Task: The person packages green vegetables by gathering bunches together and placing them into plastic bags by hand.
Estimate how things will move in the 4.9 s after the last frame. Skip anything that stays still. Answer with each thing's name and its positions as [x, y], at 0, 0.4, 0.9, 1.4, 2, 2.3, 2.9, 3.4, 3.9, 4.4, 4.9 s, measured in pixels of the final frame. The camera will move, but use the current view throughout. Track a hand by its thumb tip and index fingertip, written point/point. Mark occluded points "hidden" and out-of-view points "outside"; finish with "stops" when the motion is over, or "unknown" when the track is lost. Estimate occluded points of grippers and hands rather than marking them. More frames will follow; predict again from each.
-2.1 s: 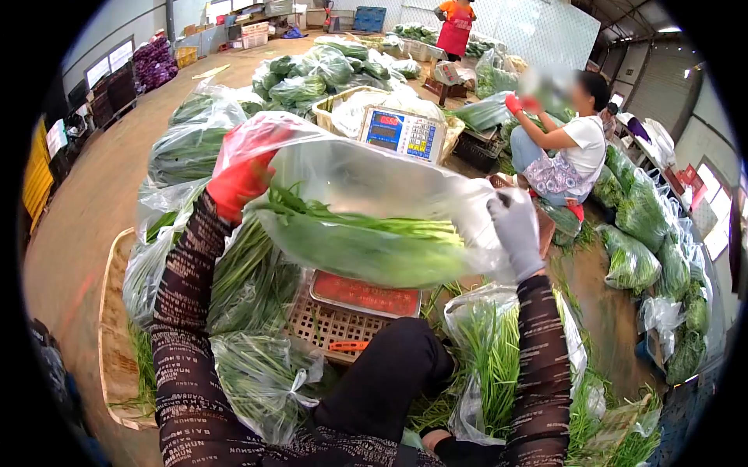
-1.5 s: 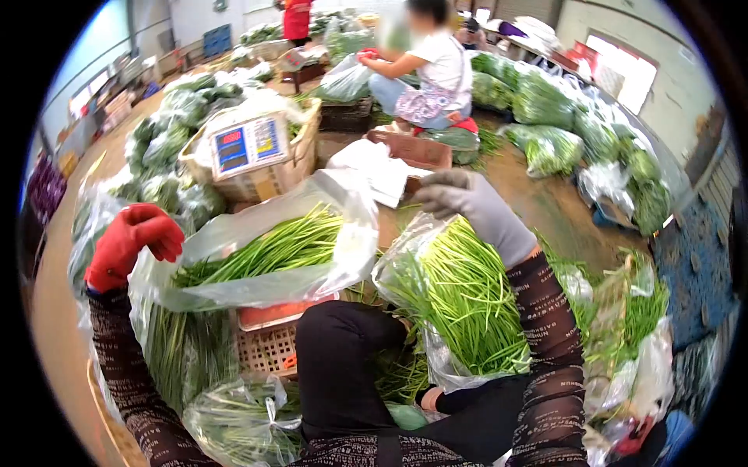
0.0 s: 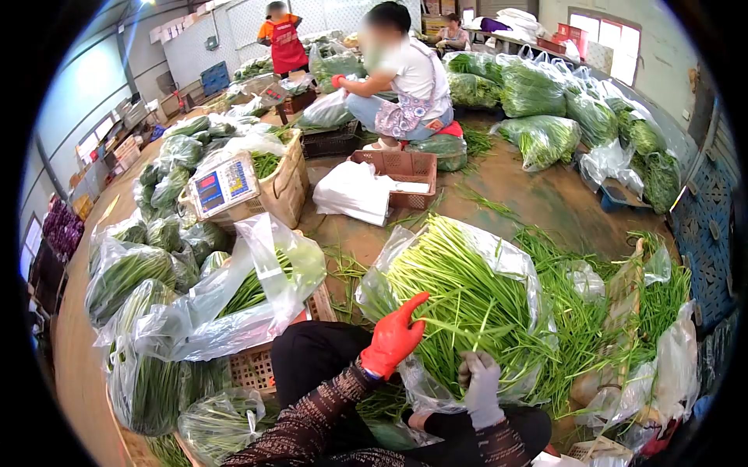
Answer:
large bunch of green chives: [456, 333] [467, 377] [465, 370] [466, 404] [492, 382] [607, 366] [448, 353] [554, 333] [509, 334] [571, 321] [555, 326]
left hand: [422, 322]/[426, 311] [418, 380]/[429, 386] [415, 392]/[422, 398] [406, 430]/[396, 431] [406, 400]/[399, 409] [368, 360]/[377, 377] [418, 415]/[411, 424] [403, 437]/[414, 431] [407, 424]/[420, 406] [420, 357]/[425, 346] [452, 316]/[446, 287]
right hand: [470, 355]/[464, 358] [433, 388]/[431, 394] [411, 404]/[411, 408] [491, 385]/[476, 381] [574, 351]/[559, 342] [640, 362]/[643, 340] [429, 383]/[419, 382] [547, 348]/[534, 346] [508, 353]/[489, 361] [572, 338]/[561, 334] [555, 340]/[544, 339]

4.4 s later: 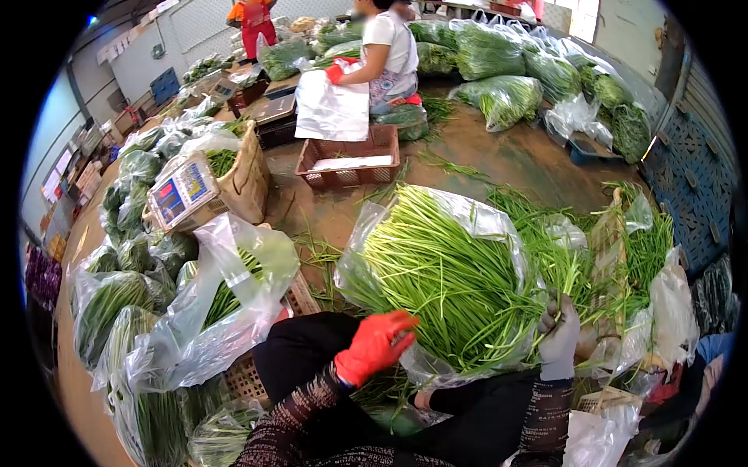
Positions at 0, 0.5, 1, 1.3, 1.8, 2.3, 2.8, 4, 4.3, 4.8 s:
large bunch of green chives: [563, 278] [547, 284] [532, 285] [530, 284] [526, 289] [458, 327] [507, 311] [536, 307] [539, 309] [532, 310]
left hand: [412, 337]/[415, 324] [438, 288]/[426, 259] [444, 361]/[448, 355] [397, 417]/[405, 412] [444, 374]/[436, 368] [426, 360]/[424, 357] [398, 394]/[401, 374] [389, 259]/[384, 257] [383, 261]/[394, 249] [397, 248]/[399, 246]
right hand: [566, 295]/[554, 292] [549, 299]/[537, 299] [528, 304]/[519, 303] [526, 308]/[519, 304] [518, 306]/[512, 304] [438, 354]/[436, 362] [486, 331]/[477, 326] [523, 323]/[508, 325] [522, 327]/[508, 328] [514, 329]/[501, 334]

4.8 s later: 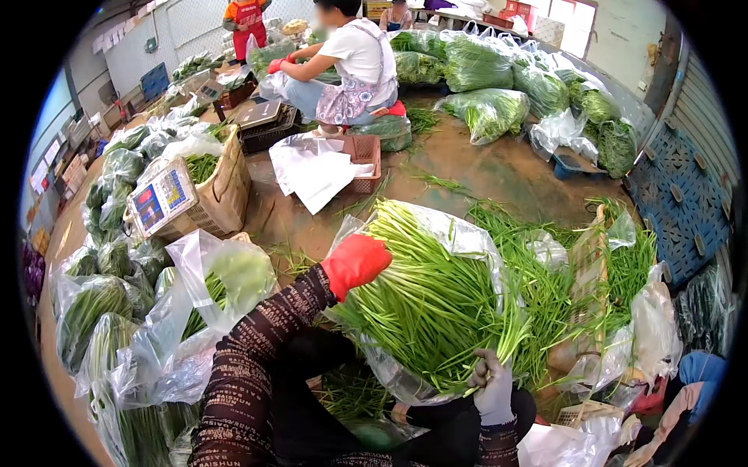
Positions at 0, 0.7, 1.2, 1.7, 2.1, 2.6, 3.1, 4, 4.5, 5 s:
large bunch of green chives: [510, 333] [508, 341] [431, 323] [422, 322] [552, 300] [456, 282] [411, 312] [341, 249] [390, 284] [412, 294]
left hand: [374, 267]/[376, 265] [368, 277]/[369, 271] [364, 341]/[369, 324] [377, 304]/[397, 280] [387, 293]/[400, 272] [364, 321]/[378, 295] [401, 388]/[420, 385] [342, 366]/[369, 334] [396, 376]/[400, 364] [394, 377]/[381, 348]
right hand: [491, 351]/[478, 355] [487, 357]/[474, 357] [387, 333]/[363, 325] [373, 344]/[367, 343] [574, 380]/[536, 328] [436, 355]/[416, 346] [390, 399]/[405, 385] [549, 300]/[549, 302] [617, 307]/[622, 304] [407, 380]/[417, 354]

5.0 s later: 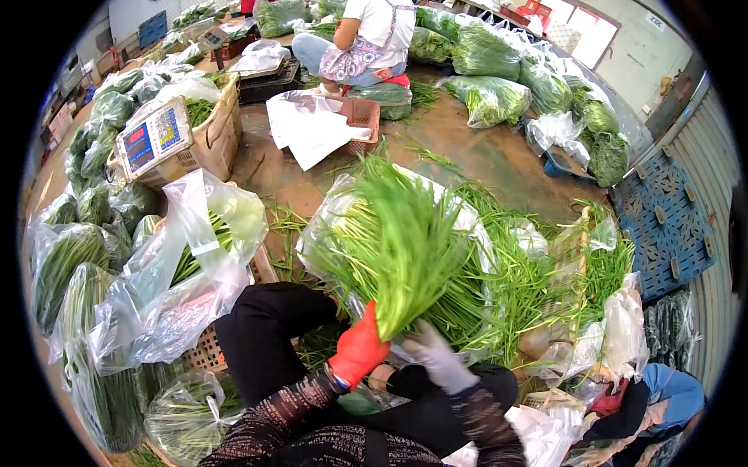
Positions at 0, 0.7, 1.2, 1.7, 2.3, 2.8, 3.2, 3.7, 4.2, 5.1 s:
clear plastic bag of chives: [187, 269] [187, 269] [184, 265] [150, 260] [158, 235] [180, 264] stops
large bunch of green chives: [409, 257] [422, 253] [90, 164] [147, 262] hidden hidden hidden hidden hidden hidden
left hand: [384, 340]/[372, 309] [199, 364]/[197, 337] [131, 270]/[126, 245] [76, 279]/[76, 254] [84, 273]/[81, 224] [132, 325]/[120, 291] [102, 340]/[57, 304] [334, 298]/[343, 268] [349, 241]/[348, 241] [344, 235]/[343, 234]
right hand: [403, 342]/[409, 317] [428, 277]/[410, 265] [139, 266]/[133, 233] [200, 237]/[192, 203] [203, 177]/[213, 150] [182, 224]/[176, 199] [216, 233]/[219, 167] [398, 239]/[402, 229] [425, 314]/[424, 308] [417, 321]/[416, 314]

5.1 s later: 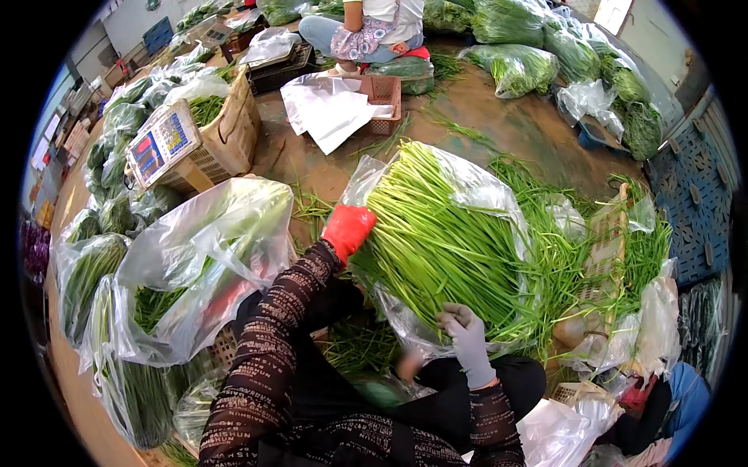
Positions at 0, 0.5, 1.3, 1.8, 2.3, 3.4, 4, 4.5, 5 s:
clear plastic bag of chives: [201, 266] [201, 266] [201, 266] [201, 266] [201, 266] [180, 277] [147, 241] [190, 285] [192, 280]
small bunch of green chives: hidden [419, 246] [441, 146] [435, 261] [316, 166] [181, 273] hidden hidden hidden
left hand: [365, 223]/[365, 222] [372, 236]/[374, 222] [414, 229]/[406, 238] [392, 338]/[386, 327] [179, 316]/[184, 305] [134, 327]/[105, 292] [87, 283]/[64, 257] [130, 345]/[98, 307] [138, 338]/[112, 303]
right hand: [444, 316]/[443, 307] [430, 322]/[430, 312] [401, 342]/[401, 333] [401, 317]/[396, 310] [269, 208]/[260, 198] [209, 252]/[189, 226] [209, 121]/[225, 106] [228, 275]/[206, 263] [230, 234]/[218, 221]

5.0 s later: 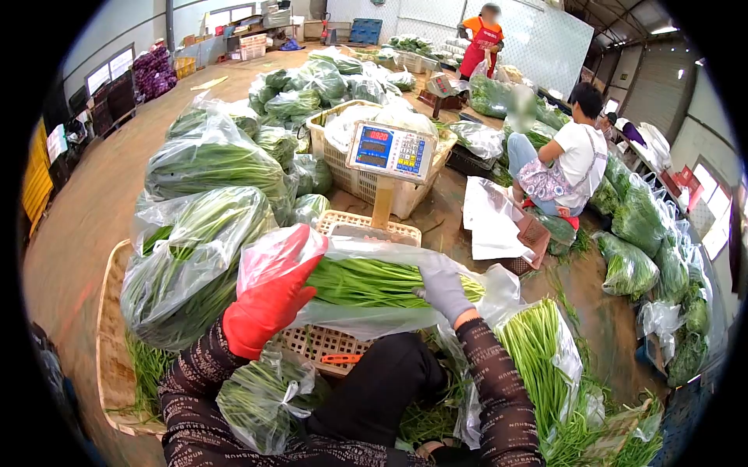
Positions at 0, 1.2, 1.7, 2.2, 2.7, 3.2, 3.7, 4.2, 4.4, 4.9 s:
clear plastic bag of chives: [368, 283] [364, 302] [376, 304] [396, 293] [394, 289] [401, 294] [395, 302] [397, 310] [396, 307] [383, 300]
left hand: [306, 290]/[324, 246] [309, 322]/[306, 312] [381, 335]/[383, 346] [383, 306]/[386, 299] [386, 285]/[394, 285] [387, 292]/[422, 273] [417, 313]/[421, 272] [417, 320]/[410, 268] [379, 278]/[373, 240] [392, 321]/[401, 308]
right hand: [421, 277]/[421, 261] [415, 334]/[400, 314] [416, 317]/[395, 312] [440, 303]/[417, 292] [436, 319]/[437, 317] [446, 294]/[443, 287] [426, 326]/[407, 311] [407, 340]/[390, 320] [417, 336]/[400, 321] [433, 335]/[428, 291]

